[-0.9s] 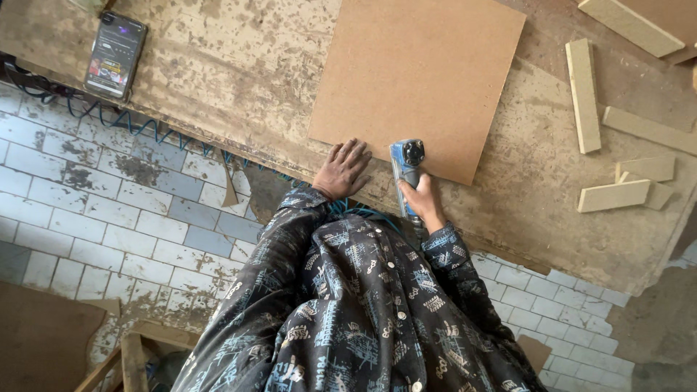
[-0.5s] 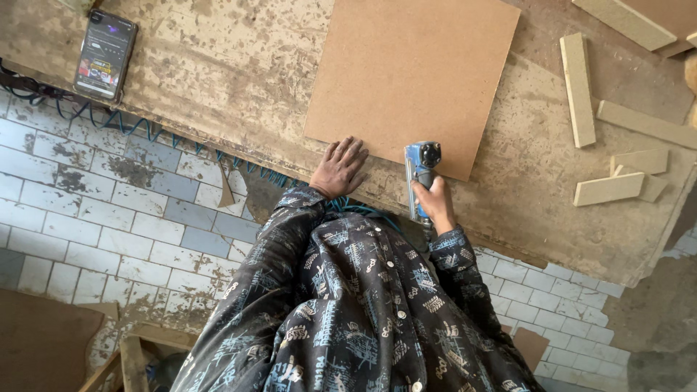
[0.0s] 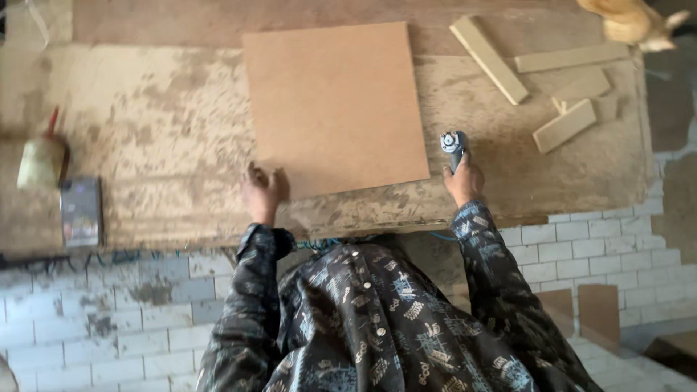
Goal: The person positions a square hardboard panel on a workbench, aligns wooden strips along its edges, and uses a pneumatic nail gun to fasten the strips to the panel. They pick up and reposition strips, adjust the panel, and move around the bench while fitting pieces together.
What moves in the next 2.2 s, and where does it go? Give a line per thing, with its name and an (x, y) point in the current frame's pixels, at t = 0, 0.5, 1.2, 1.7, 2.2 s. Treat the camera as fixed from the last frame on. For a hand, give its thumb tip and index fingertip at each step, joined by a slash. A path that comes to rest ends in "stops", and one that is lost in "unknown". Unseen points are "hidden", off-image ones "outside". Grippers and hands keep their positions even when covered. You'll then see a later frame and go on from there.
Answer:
square brown hardboard panel: (335, 109) (306, 126) (284, 91) (285, 81) (285, 81)
blue pneumatic nail gun: (455, 155) (472, 158) stops
pale wooden strip: (488, 60) (488, 60) (493, 42) (369, 142) (312, 183)
left hand: (277, 166)/(253, 156) (269, 202)/(271, 215) (346, 163)/(352, 168) (323, 172)/(325, 174) (258, 203)/(247, 198)
right hand: (441, 164)/(462, 146) (387, 176)/(405, 149) (507, 73)/(515, 58) (408, 164)/(408, 155) (346, 182)/(355, 142)

